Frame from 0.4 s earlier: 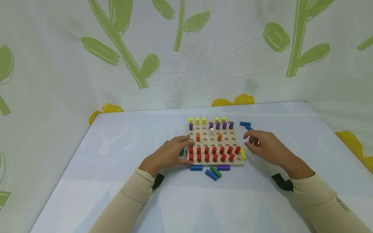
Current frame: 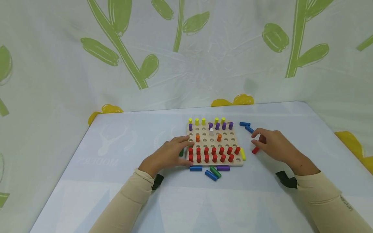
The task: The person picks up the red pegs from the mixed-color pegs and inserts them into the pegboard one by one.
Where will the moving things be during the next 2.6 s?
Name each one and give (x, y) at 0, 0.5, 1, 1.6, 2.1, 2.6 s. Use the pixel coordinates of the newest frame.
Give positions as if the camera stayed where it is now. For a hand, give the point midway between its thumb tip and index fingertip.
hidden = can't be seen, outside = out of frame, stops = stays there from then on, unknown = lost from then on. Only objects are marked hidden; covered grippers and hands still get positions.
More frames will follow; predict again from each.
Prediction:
red wooden peg: (255, 150) (255, 150) (256, 152) (255, 148) (251, 145) (244, 152)
right hand: (252, 142) (255, 145) (252, 147) (252, 149) (248, 149) (242, 153)

